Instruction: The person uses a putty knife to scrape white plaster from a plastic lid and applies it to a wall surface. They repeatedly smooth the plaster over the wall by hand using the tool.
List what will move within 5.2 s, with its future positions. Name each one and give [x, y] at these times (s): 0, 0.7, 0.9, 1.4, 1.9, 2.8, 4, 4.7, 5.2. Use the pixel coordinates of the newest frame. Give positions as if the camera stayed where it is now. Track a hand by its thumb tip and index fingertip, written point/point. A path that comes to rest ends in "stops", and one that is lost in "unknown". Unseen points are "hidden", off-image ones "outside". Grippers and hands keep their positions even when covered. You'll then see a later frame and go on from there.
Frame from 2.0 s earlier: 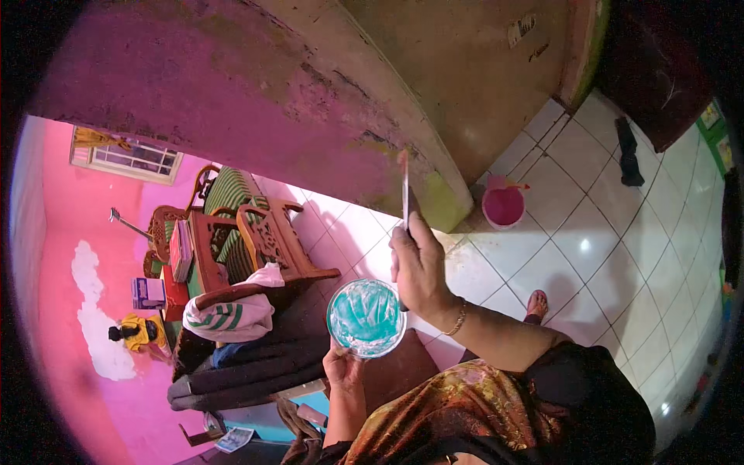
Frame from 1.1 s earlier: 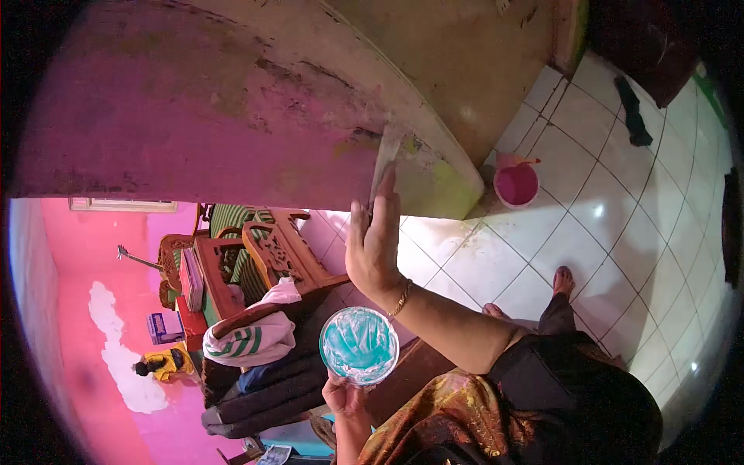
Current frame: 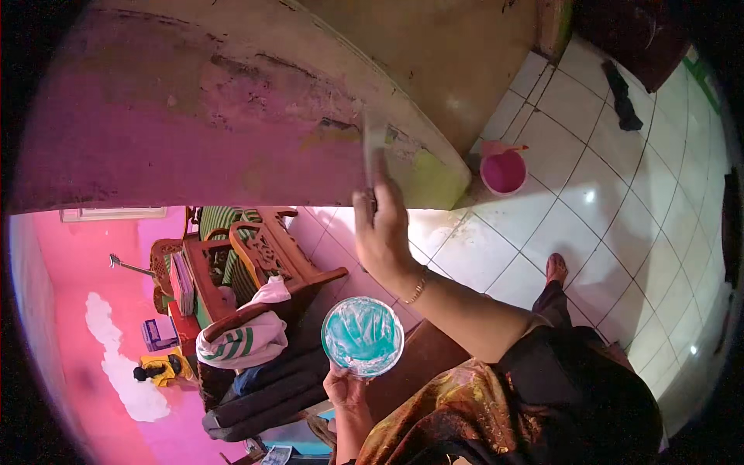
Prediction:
black-handled putty knife: [372, 172] [378, 192] [363, 179] [353, 194] [383, 202] [400, 199] [338, 191] [366, 184] [329, 210]
left hand: [344, 372]/[341, 345] [345, 371]/[340, 341] [345, 369]/[341, 341] [343, 365]/[341, 337] [342, 369]/[338, 341] [342, 364]/[339, 339] [346, 362]/[341, 335] [344, 361]/[341, 331] [344, 360]/[343, 328]
right hand: [356, 198]/[376, 154] [369, 202]/[383, 166] [354, 198]/[371, 157] [352, 221]/[361, 177] [372, 201]/[382, 166] [395, 180]/[383, 200] [339, 186]/[335, 214] [359, 159]/[360, 202] [327, 199]/[332, 236]

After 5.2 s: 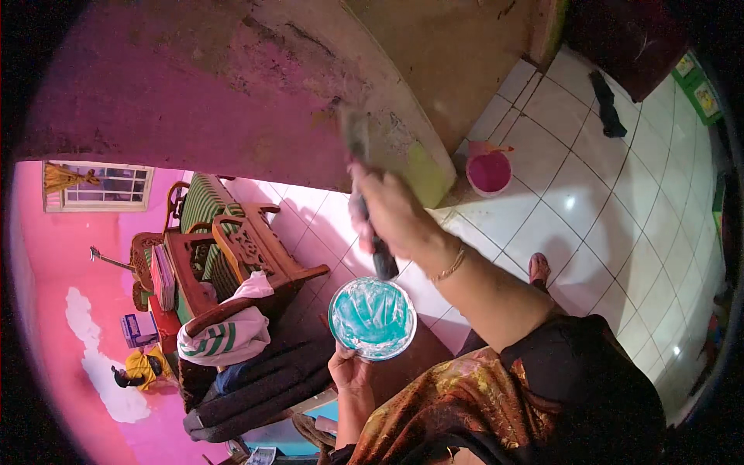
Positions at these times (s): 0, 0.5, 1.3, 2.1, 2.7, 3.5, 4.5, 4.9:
black-handled putty knife: [359, 180] [351, 181] [364, 151] [357, 133] [347, 200] [360, 196] [384, 184] [367, 159]
right hand: [357, 170]/[361, 207] [348, 167]/[353, 205] [356, 179]/[377, 135] [376, 171]/[384, 130] [355, 222]/[359, 183] [369, 219]/[377, 184] [373, 216]/[377, 170] [384, 188]/[378, 148]

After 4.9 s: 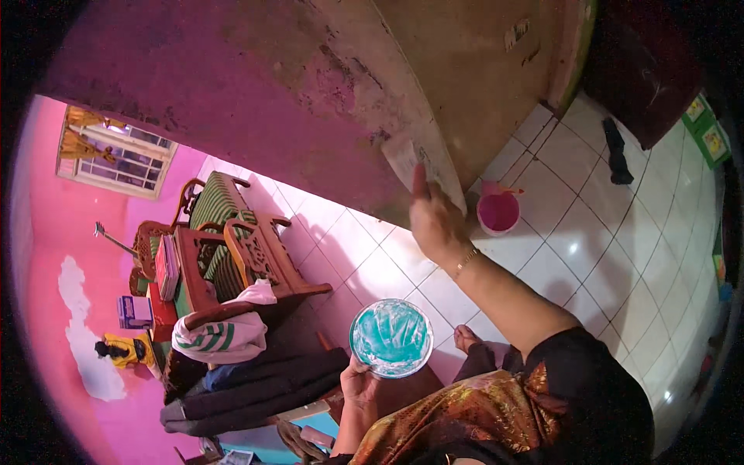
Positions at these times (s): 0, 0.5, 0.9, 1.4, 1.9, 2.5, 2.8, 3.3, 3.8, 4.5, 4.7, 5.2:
teal plastic lid with plaster: [391, 338] [418, 342] [467, 357] [465, 370] [460, 354] [543, 339] [528, 329] [497, 286] [523, 324] [507, 318] [498, 331] [485, 351]
black-handled putty knife: [413, 181] [581, 273] [671, 270] [661, 323] [653, 302] [654, 213] [633, 197] [586, 53] [534, 34] [455, 171] [571, 239] [514, 315]
left hand: [366, 367]/[366, 335] [387, 379]/[385, 343] [426, 397]/[431, 362] [420, 405]/[428, 375] [420, 396]/[423, 363] [518, 385]/[515, 357] [500, 385]/[492, 355] [466, 380]/[453, 346] [524, 409]/[495, 367] [527, 387]/[486, 367] [520, 385]/[482, 371] [525, 396]/[480, 399]
right hand: [425, 210]/[425, 172] [584, 290]/[585, 262] [665, 284]/[668, 267] [657, 331]/[662, 328] [648, 312]/[654, 308] [659, 220]/[658, 224] [642, 191]/[636, 194] [586, 19]/[575, 25] outside [391, 95]/[378, 116] [515, 124]/[484, 155] [412, 281]/[401, 290]

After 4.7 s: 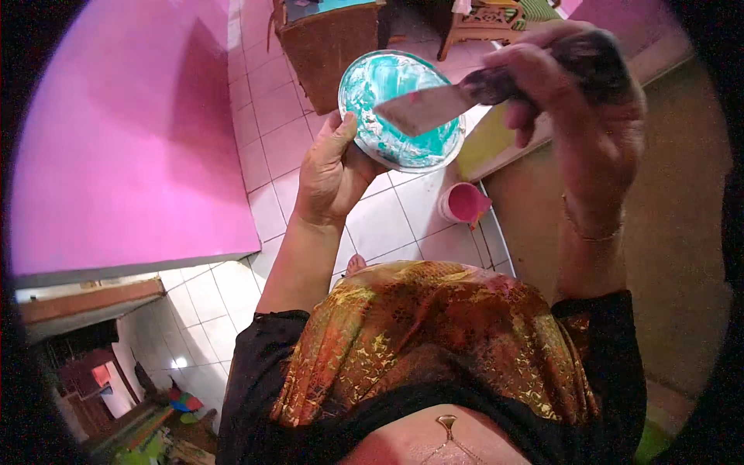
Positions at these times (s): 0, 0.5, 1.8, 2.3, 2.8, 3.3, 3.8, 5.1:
teal plastic lid with plaster: [401, 112] [388, 102] [398, 131] [404, 138] [399, 140] [349, 121] [358, 122] [415, 140]
black-handled putty knife: [477, 91] [437, 65] [461, 76] [453, 77] [452, 85] [438, 57] [476, 50] [483, 87]
left hand: [352, 115]/[373, 96] [338, 123]/[347, 95] [333, 137]/[352, 116] [346, 143]/[364, 122] [338, 153]/[356, 128] [298, 147]/[314, 121] [300, 153]/[314, 129] [359, 148]/[375, 125]
right hand: [541, 53]/[529, 44] [476, 11]/[471, 11] [473, 73]/[466, 44] [484, 81]/[473, 53] [476, 76]/[461, 51] [475, 20]/[466, 10] [509, 24]/[498, 16] [493, 89]/[484, 61]

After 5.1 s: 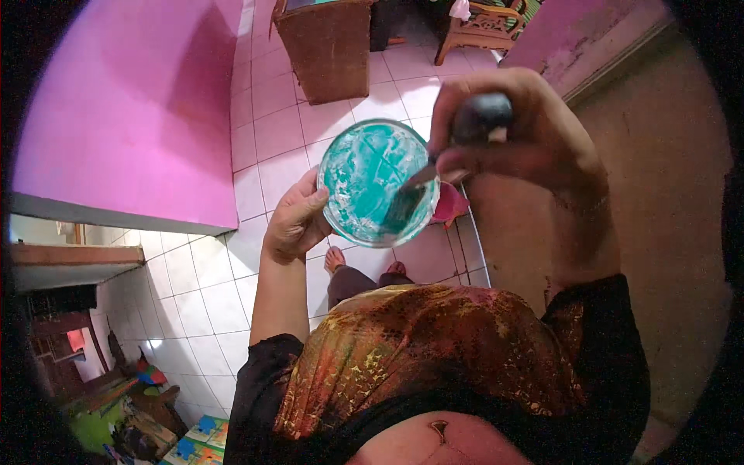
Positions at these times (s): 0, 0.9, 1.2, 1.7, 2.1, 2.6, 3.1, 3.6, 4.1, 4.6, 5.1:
teal plastic lid with plaster: [378, 183] [330, 222] [343, 219] [346, 224] [346, 226] [344, 228] [346, 228] stops
black-handled putty knife: [436, 166] [521, 138] [441, 91] [482, 102] [559, 129] [534, 118] [545, 108] [532, 111] [529, 146] [498, 172] [503, 172]
left hand: [321, 187]/[343, 161] [297, 210]/[318, 207] [305, 208]/[332, 207] [311, 214]/[335, 212] [315, 212]/[338, 212] [315, 215]/[335, 215] [317, 216]/[337, 216] [317, 216]/[338, 217] [318, 214]/[340, 215] stops
right hand: [446, 169]/[444, 137] [511, 164]/[519, 147] [415, 150]/[411, 108] [470, 134]/[471, 102] [561, 130]/[573, 118] [544, 117]/[553, 109] [560, 115]/[575, 112] [549, 130]/[558, 131] [568, 201]/[564, 180] [493, 190]/[465, 179] [493, 177]/[498, 181]

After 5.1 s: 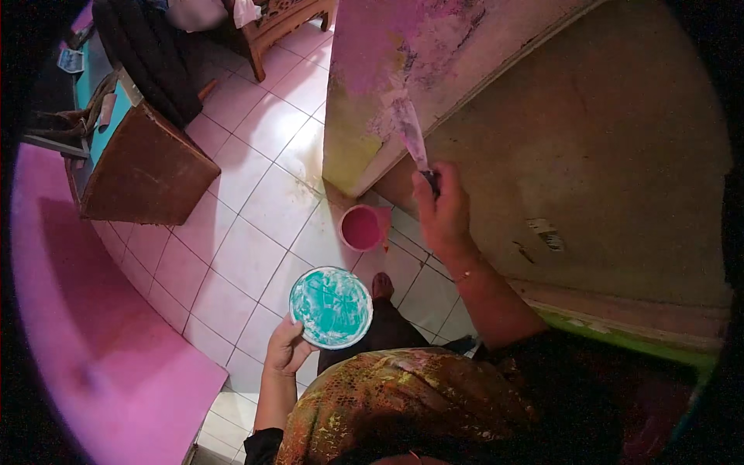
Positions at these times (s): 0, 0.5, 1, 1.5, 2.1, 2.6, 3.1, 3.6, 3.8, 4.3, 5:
black-handled putty knife: [422, 162] [446, 150] [442, 165] [433, 158] [438, 129] [428, 151] [406, 167] [405, 179] [418, 159] [417, 177] [385, 168]
right hand: [418, 174]/[423, 171] [448, 161]/[453, 163] [437, 172]/[442, 176] [423, 166]/[426, 169] [430, 142]/[428, 148] [427, 158]/[427, 165] [407, 173]/[409, 181] [403, 182]/[405, 187] [416, 171]/[420, 180] [415, 182]/[418, 190] [383, 176]/[384, 178]

